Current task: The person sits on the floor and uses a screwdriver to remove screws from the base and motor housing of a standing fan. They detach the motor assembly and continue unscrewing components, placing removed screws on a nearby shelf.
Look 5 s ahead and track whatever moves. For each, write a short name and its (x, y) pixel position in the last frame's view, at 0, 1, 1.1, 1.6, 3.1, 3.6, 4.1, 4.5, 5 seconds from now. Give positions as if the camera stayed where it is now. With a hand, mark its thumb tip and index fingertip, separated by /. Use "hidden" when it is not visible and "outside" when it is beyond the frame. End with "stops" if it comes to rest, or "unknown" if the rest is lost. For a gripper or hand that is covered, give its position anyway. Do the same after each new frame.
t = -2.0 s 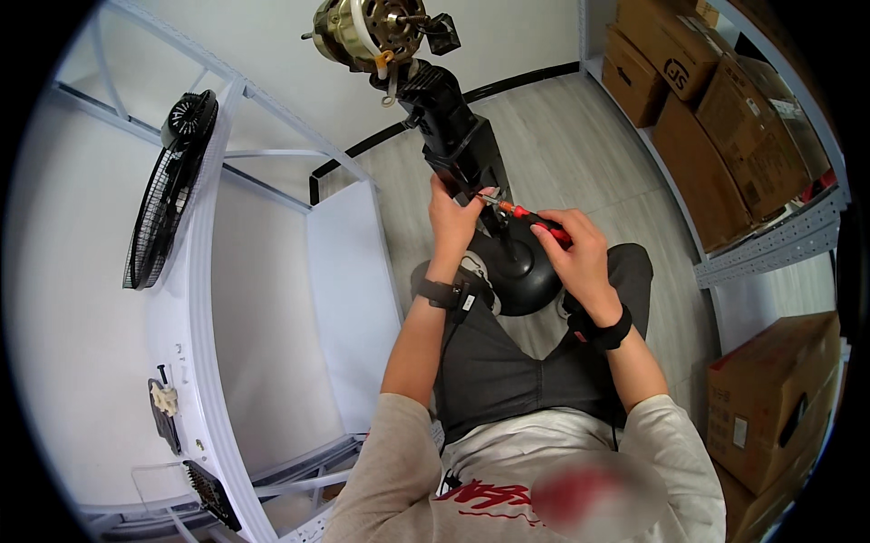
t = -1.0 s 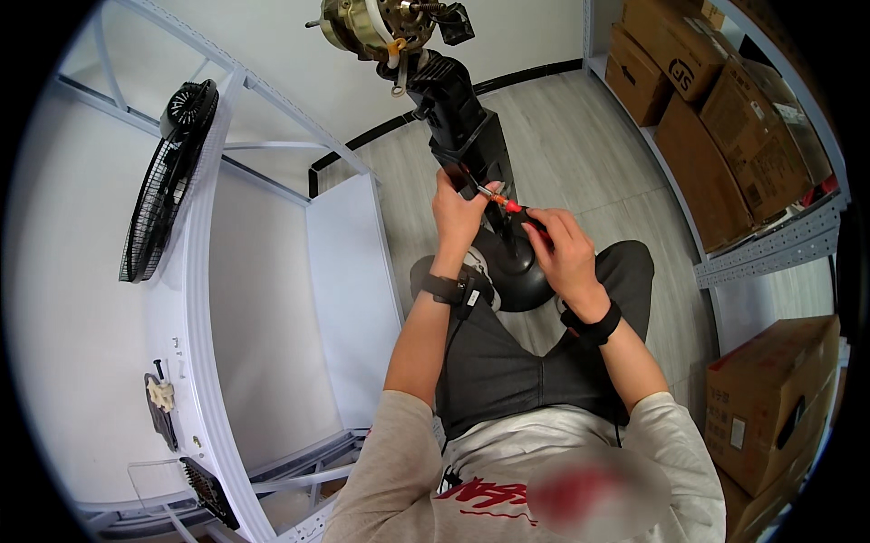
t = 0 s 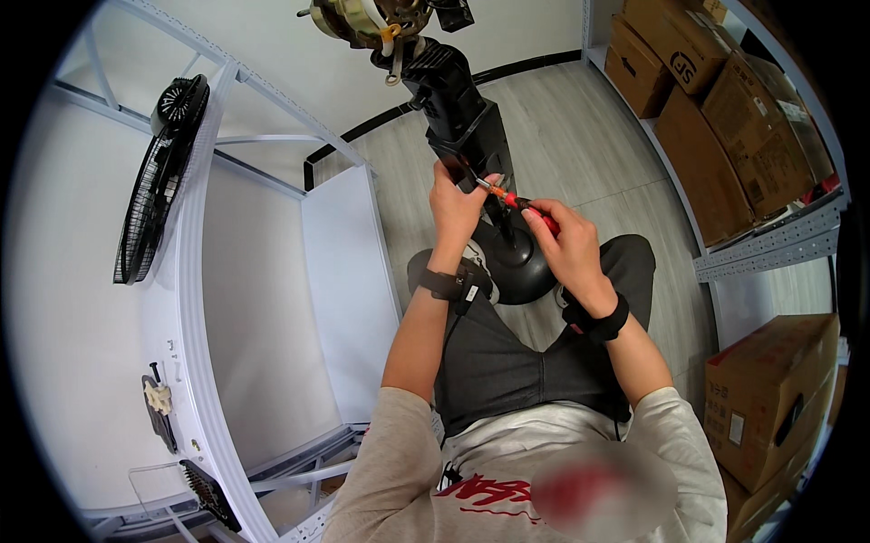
red and black screwdriver: (515, 201) (515, 203) (515, 203) (519, 205) (539, 159) stops
right hand: (529, 217)/(536, 205) (526, 215)/(535, 204) (526, 215)/(534, 204) (533, 220)/(540, 206) (560, 178)/(561, 163) (558, 176)/(559, 164) stops

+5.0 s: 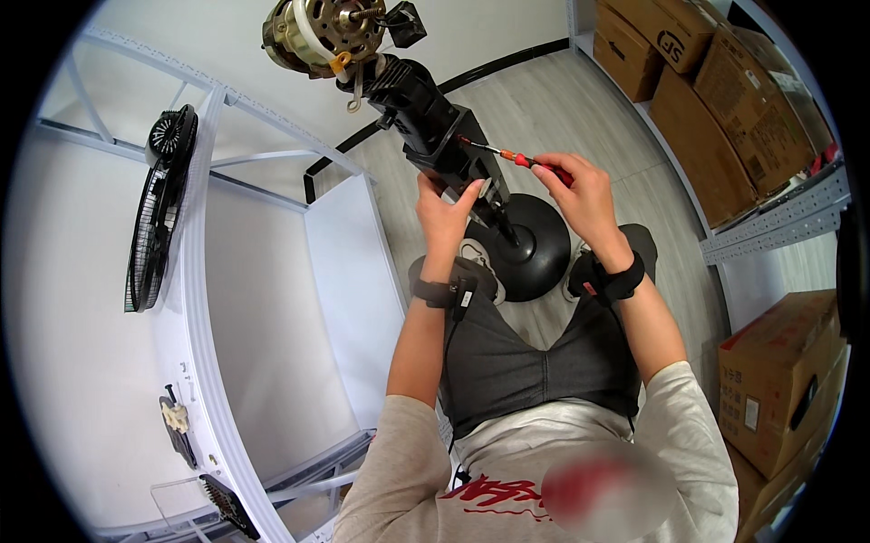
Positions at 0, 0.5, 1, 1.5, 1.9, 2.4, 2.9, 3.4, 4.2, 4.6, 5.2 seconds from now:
red and black screwdriver: (522, 160) (523, 160) (528, 167) (537, 191) (528, 192) (527, 192) (529, 189) (528, 190) (535, 195) (526, 225) (516, 226)
left hand: (479, 181)/(445, 171) (480, 181)/(445, 171) (481, 181)/(446, 171) (480, 181)/(445, 169) (479, 181)/(444, 169) (480, 181)/(445, 170) (479, 181)/(446, 169) (479, 181)/(444, 172) (483, 197)/(449, 175) (496, 214)/(468, 198) (497, 210)/(473, 202)
right hand: (540, 170)/(541, 161) (538, 173)/(544, 160) (545, 183)/(550, 172) (549, 204)/(556, 192) (537, 204)/(543, 194) (537, 204)/(542, 192) (536, 196)/(546, 196) (536, 197)/(548, 196) (545, 205)/(554, 209) (536, 232)/(547, 234) (523, 235)/(536, 230)

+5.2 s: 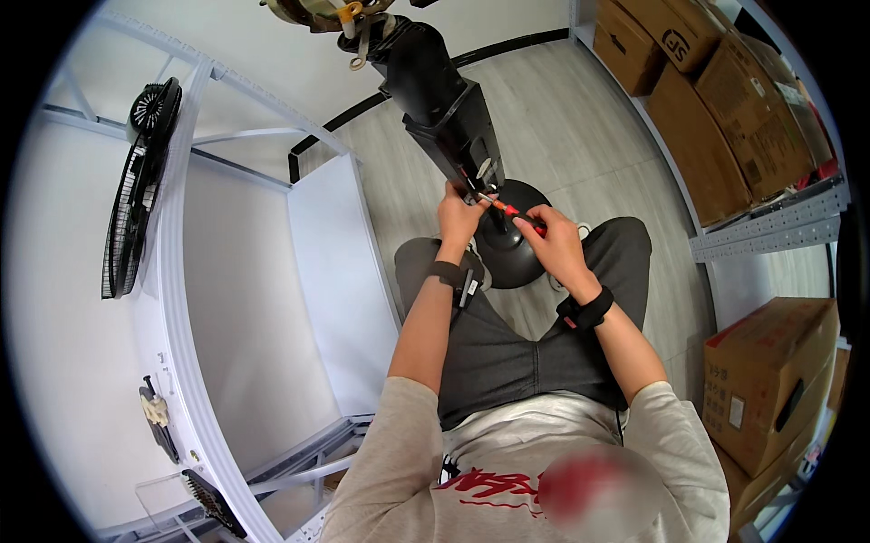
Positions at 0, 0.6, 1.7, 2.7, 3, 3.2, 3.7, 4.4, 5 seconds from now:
red and black screwdriver: (513, 212) (507, 207) (507, 208) (539, 205) (537, 200) (532, 199) (532, 195) stops
right hand: (520, 222)/(532, 217) (515, 221)/(523, 218) (512, 217)/(524, 213) (542, 215)/(552, 210) (540, 211)/(549, 203) (537, 209)/(545, 200) (539, 204)/(543, 197) (538, 206)/(543, 199) (537, 198)/(542, 190)

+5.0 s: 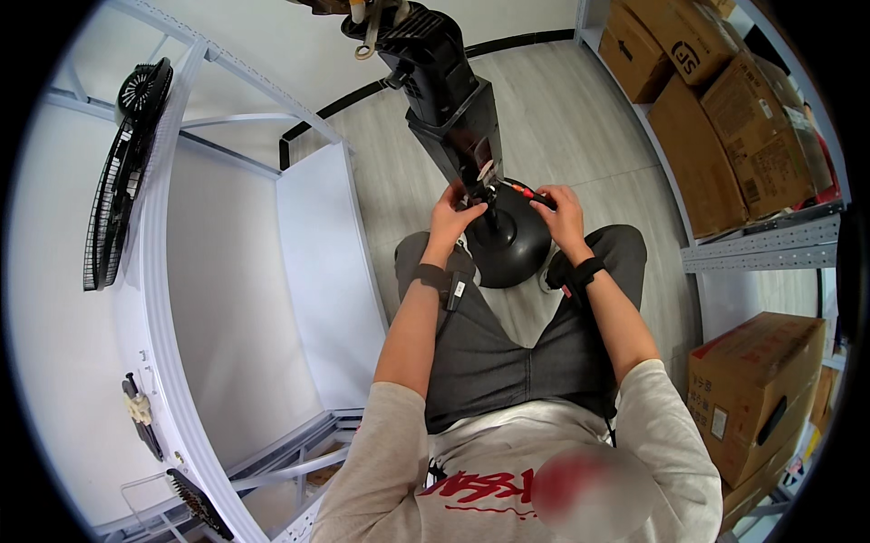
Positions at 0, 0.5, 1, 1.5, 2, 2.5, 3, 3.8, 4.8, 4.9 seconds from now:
right hand: (534, 201)/(540, 193) (533, 208)/(540, 201) (530, 207)/(535, 202) stops

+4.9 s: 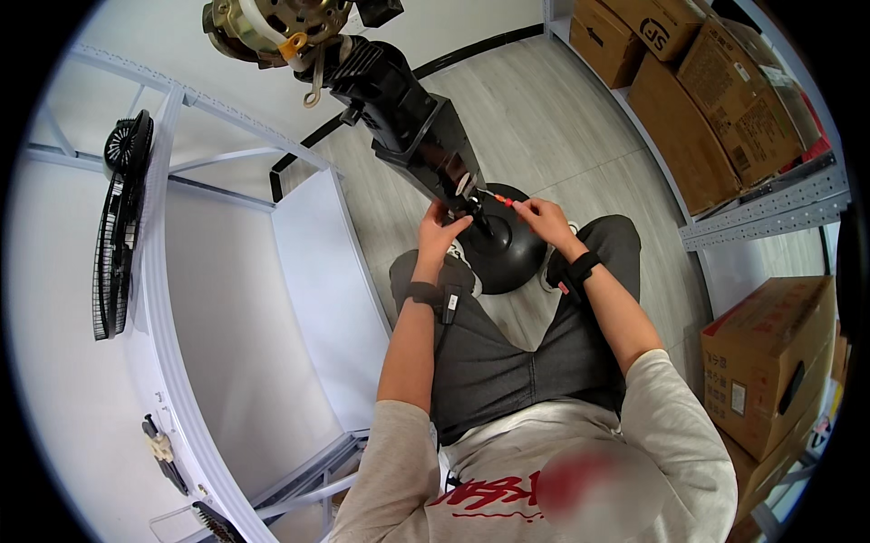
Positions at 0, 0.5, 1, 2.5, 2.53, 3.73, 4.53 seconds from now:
red and black screwdriver: (508, 202) (509, 202) (519, 213) (491, 237) stops
right hand: (515, 207)/(521, 211) (513, 209)/(521, 212) (520, 223)/(530, 225) (496, 246)/(505, 240) (495, 246)/(505, 240) stops

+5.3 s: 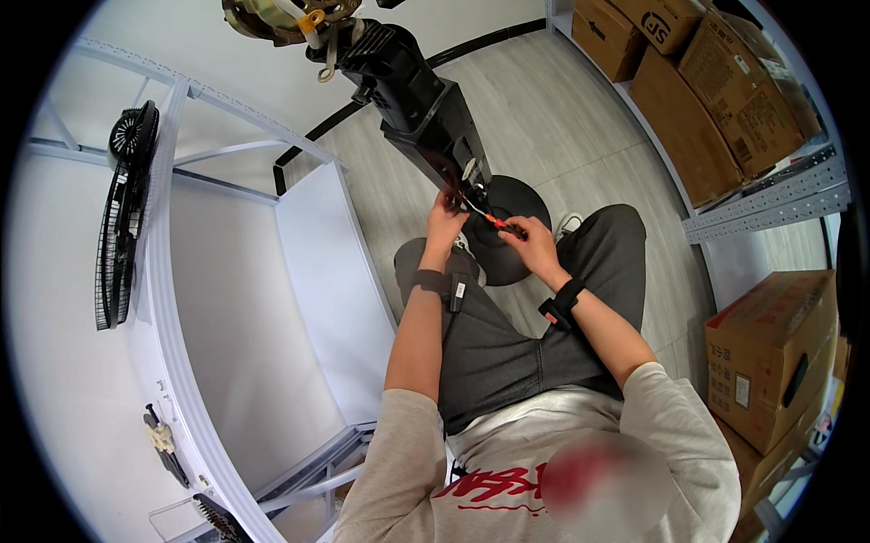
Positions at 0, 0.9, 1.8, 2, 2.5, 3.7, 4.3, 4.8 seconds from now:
red and black screwdriver: (499, 224) (494, 225) (497, 222) (497, 220) (497, 221) (497, 222) (519, 225) (560, 165)
left hand: (467, 216)/(456, 186) (465, 214)/(455, 185) (466, 215)/(456, 185) (466, 215)/(455, 185) (466, 215)/(455, 185) (465, 215)/(455, 185) (455, 202)/(408, 156) (444, 110)/(413, 95)
right hand: (503, 234)/(508, 223) (499, 230)/(499, 230) (500, 227)/(505, 225) (500, 227)/(504, 228) (500, 227)/(505, 231) (499, 228)/(508, 231) (521, 228)/(527, 236) (545, 165)/(544, 177)

